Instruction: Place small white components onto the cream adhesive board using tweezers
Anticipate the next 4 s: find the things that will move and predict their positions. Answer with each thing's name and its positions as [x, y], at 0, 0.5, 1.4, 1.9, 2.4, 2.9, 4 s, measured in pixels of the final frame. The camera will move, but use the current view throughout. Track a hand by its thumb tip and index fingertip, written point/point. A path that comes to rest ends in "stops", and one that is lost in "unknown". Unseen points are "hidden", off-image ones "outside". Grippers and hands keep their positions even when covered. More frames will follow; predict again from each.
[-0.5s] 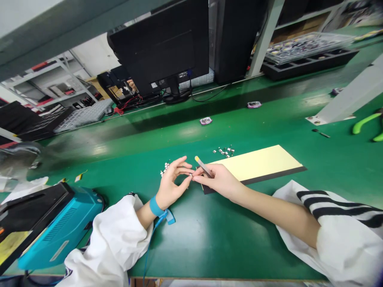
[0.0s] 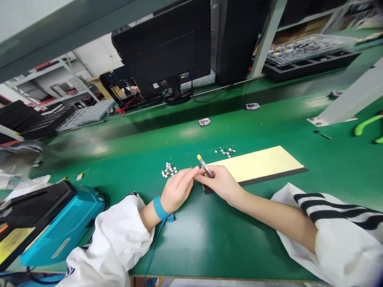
small white component: hidden hidden [192, 172] [193, 174] [194, 175] [194, 175] [198, 180]
left hand: [191, 179]/[198, 167] [191, 179]/[198, 171] [191, 175]/[192, 174] [193, 178]/[192, 177] [193, 178]/[193, 177] [193, 179]/[191, 177] [198, 180]/[198, 183]
right hand: [193, 175]/[194, 179] [191, 176]/[195, 178] [193, 174]/[195, 179] [194, 176]/[196, 180] [195, 176]/[198, 180] [198, 177]/[203, 178] [193, 177]/[201, 178]

